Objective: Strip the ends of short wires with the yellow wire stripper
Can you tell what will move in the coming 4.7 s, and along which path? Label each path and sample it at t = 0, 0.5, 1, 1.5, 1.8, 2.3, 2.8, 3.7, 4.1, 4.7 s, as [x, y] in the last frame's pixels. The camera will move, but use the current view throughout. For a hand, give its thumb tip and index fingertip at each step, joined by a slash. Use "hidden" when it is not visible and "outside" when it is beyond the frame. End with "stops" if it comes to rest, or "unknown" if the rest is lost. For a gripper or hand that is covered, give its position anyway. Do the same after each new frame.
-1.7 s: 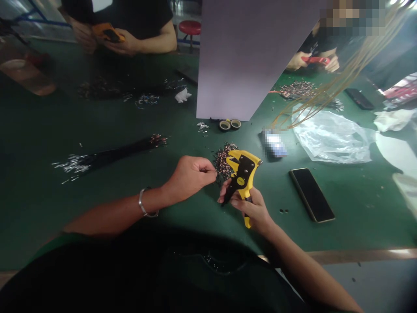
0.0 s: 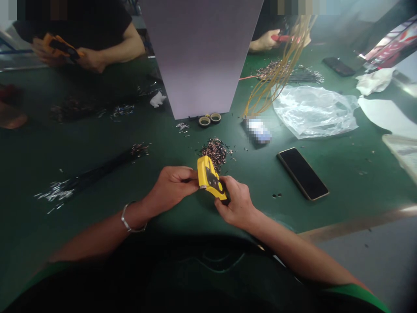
yellow and black wire stripper: [212, 181] [213, 182] [229, 174] [229, 190] [230, 192] [230, 194] [231, 193] [227, 185] [239, 177] [229, 177]
short black wire: [197, 182] [198, 182] [200, 173] [199, 180] [199, 181] [199, 183] [200, 183] [199, 175] [197, 172] [199, 171]
left hand: [201, 184]/[200, 191] [199, 185]/[201, 191] [198, 174]/[199, 176] [198, 179]/[198, 181] [198, 181]/[199, 182] [198, 182]/[199, 182] [198, 183]/[199, 183] [198, 177]/[200, 177] [196, 174]/[196, 176] [196, 173]/[199, 175]
right hand: [219, 197]/[215, 183] [220, 198]/[217, 189] [223, 198]/[220, 189] [232, 224]/[220, 210] [232, 227]/[220, 215] [231, 227]/[221, 217] [230, 226]/[223, 217] [222, 213]/[225, 207] [230, 207]/[228, 201] [223, 208]/[218, 193]

